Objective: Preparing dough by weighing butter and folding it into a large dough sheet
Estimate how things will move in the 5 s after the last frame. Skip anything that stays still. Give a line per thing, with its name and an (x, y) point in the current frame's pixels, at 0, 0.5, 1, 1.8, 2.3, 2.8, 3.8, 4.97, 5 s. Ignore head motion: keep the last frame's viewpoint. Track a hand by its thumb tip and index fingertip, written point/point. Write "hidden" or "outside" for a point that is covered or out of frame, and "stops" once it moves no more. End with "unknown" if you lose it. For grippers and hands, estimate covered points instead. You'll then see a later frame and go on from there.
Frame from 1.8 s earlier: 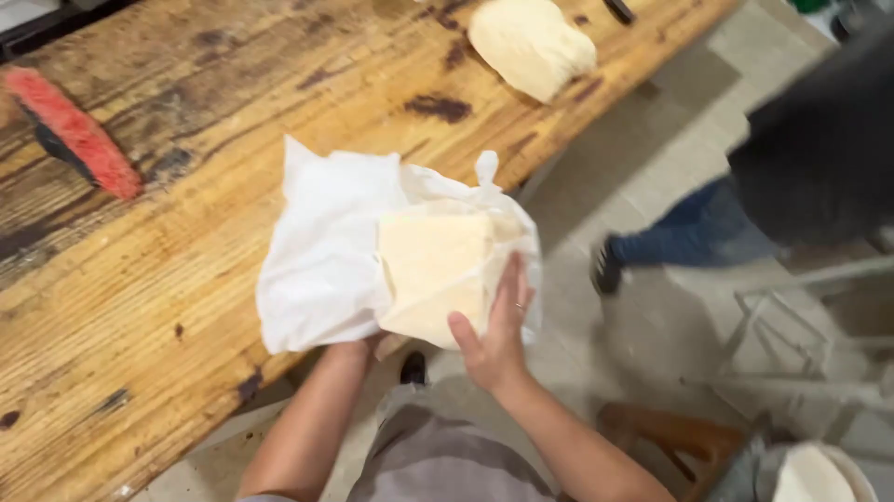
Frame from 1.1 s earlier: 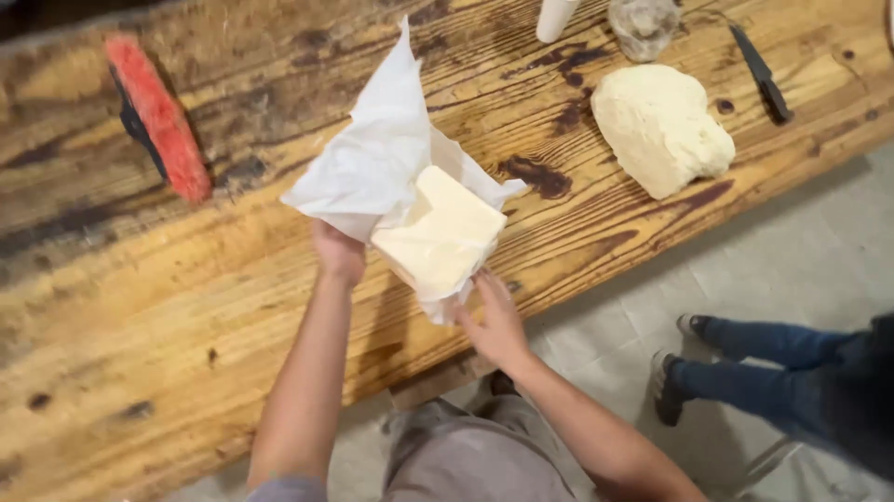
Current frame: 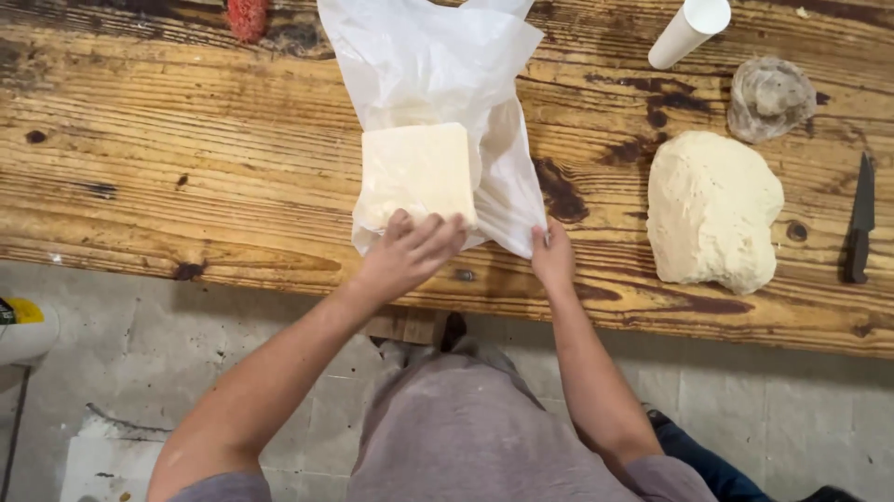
large yellow butter block: (416, 179) (414, 173) (411, 173) (391, 169) (391, 169) (391, 169) (391, 169) (449, 174) (445, 174)
white plastic wrapper: (440, 91) (440, 91) (439, 99) (398, 97) (387, 91) (335, 166) (354, 154) (444, 261) (455, 249)
left hand: (443, 245)/(463, 238) (461, 233)/(454, 229) (464, 209)/(462, 178) (438, 236)/(429, 176) (335, 158)/(324, 176) (170, 232)/(182, 228) (383, 238)/(392, 238) (379, 230)/(412, 234) (387, 228)/(421, 232)
right hand: (535, 226)/(542, 225) (456, 256)/(472, 239) (444, 237)/(456, 241) (413, 208)/(433, 218) (376, 300)/(380, 285) (519, 256)/(535, 242) (377, 310)/(382, 289) (502, 258)/(490, 249) (504, 259)/(492, 250)

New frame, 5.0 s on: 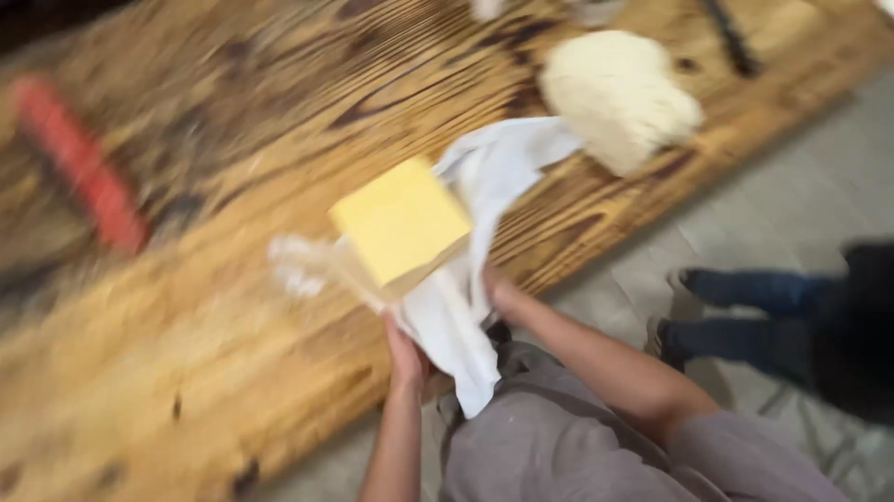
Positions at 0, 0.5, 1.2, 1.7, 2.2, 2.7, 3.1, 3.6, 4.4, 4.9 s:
large yellow butter block: (402, 227) (334, 172) (334, 179) stops
white plastic wrapper: (454, 279) (399, 228) (388, 268) (393, 250) (420, 262) (413, 282) (411, 302) (419, 291) stops
black-handled knife: (729, 33) (729, 33) (716, 16) (730, 8) (742, 63) (456, 164) (366, 191) (334, 203) (346, 208) (342, 208)
left hand: (389, 306)/(417, 286) (316, 250)/(328, 230) (358, 374)/(324, 392) (427, 291)/(416, 274) (562, 297)/(556, 264) (416, 357)/(420, 351) (427, 420)/(420, 402) (225, 207)/(214, 191) (231, 180)/(224, 146) (275, 196)/(248, 194)
right hand: (497, 256)/(481, 255) (437, 220)/(421, 219) (731, 62)/(759, 56) (749, 40)/(749, 55) (734, 51)/(738, 43) (502, 204)/(495, 194) (419, 207)/(431, 191) (391, 207)/(399, 184) (396, 217)/(407, 193) (401, 218)/(409, 199)

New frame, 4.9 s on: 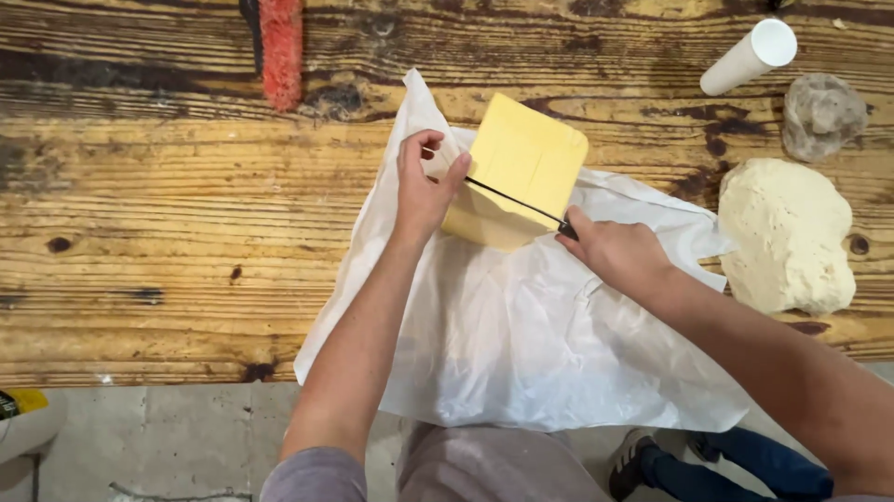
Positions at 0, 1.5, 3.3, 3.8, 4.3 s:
black-handled knife: (514, 202) (533, 247) outside outside outside
yellow butter slab: hidden (468, 227) hidden outside outside
left hand: (465, 156)/(438, 138) (434, 204)/(410, 196) unknown
right hand: (563, 243)/(577, 229) (528, 254)/(535, 254) outside outside outside

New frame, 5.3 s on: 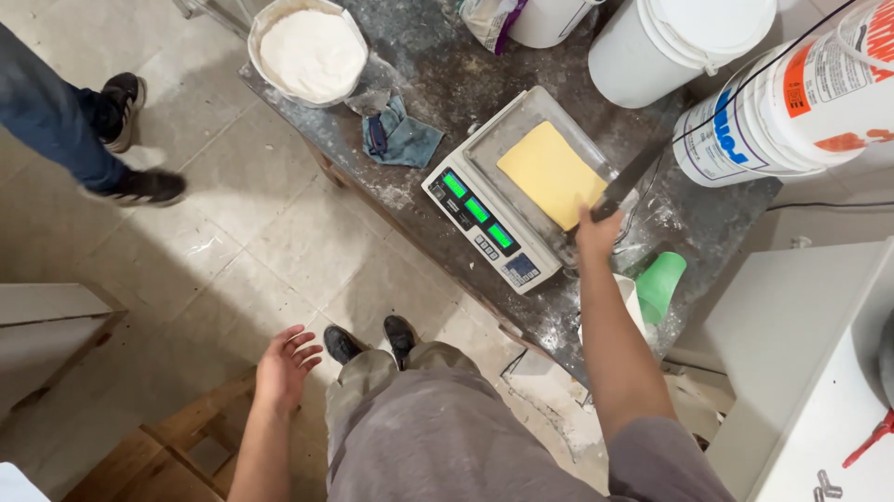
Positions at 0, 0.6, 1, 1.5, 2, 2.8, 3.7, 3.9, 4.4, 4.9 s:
black-handled knife: (629, 179) (444, 283) (154, 343) outside outside outside outside outside outside outside
yellow butter slab: (552, 173) (527, 183) stops
left hand: (286, 336)/(300, 331) (241, 372)/(255, 366) outside/(142, 481) outside outside outside outside outside outside outside
right hand: (587, 205)/(604, 210) (438, 278)/(446, 277) (223, 344)/(231, 339) outside outside outside outside outside outside outside

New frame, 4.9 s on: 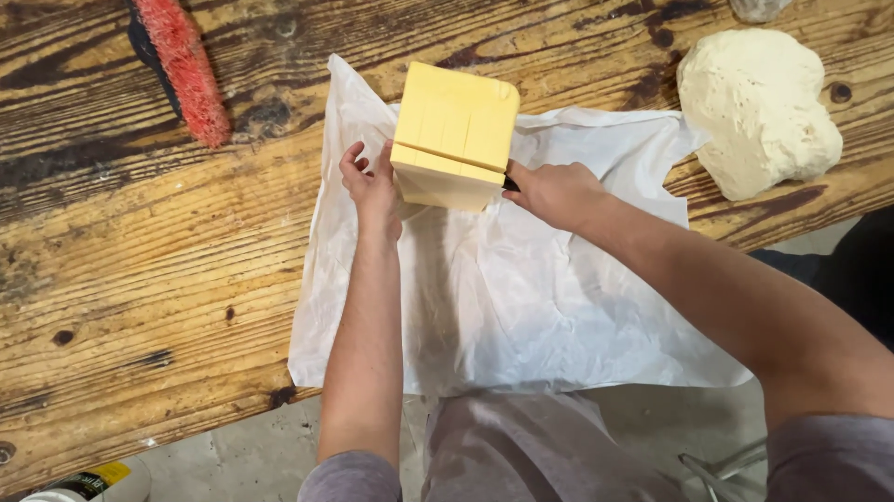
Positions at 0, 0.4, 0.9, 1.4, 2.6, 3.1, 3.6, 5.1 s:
black-handled knife: (508, 181) (503, 192) (494, 206) (481, 205) (487, 280) hidden hidden hidden
yellow butter slab: (446, 179) (445, 178) (446, 184) (447, 212) (461, 380) outside outside outside
left hand: (393, 141)/(360, 147) (395, 162)/(365, 165) (398, 185)/(366, 194) (428, 230)/(418, 172) unknown
right hand: (507, 194)/(508, 173) (504, 200)/(507, 182) (492, 210)/(502, 207) (495, 221)/(495, 211) (500, 425)/(483, 369) outside outside outside

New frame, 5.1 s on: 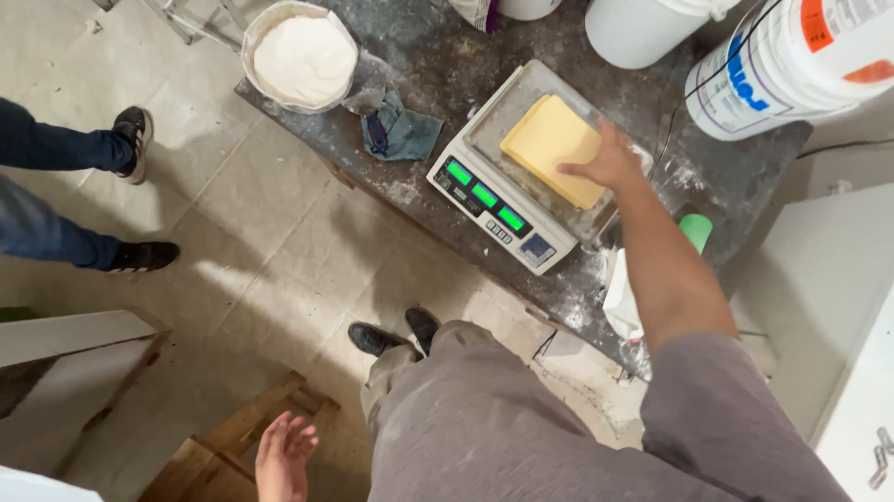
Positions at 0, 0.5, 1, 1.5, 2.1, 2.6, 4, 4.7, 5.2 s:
yellow butter slab: (559, 146) (558, 149) (566, 151) (564, 126) (567, 126) (604, 136) (605, 119) stops
narrow butter strip: hidden hidden hidden hidden hidden (508, 119) (589, 155) (596, 226) (606, 253)
left hand: (279, 418)/(288, 413) (295, 410)/(297, 404) (320, 331)/(318, 325) (469, 173)/(477, 156) (513, 173)/(518, 151) (489, 174)/(499, 150) (559, 158)/(569, 139) (572, 149)/(612, 99) (443, 179)/(443, 157)
right hand: (558, 167)/(602, 121) (545, 175)/(588, 112) (570, 127)/(583, 126) (594, 111)/(593, 116) (599, 114)/(591, 126) (624, 120)/(619, 127) (586, 163)/(598, 140) (591, 226)/(587, 219) (600, 244)/(600, 229)

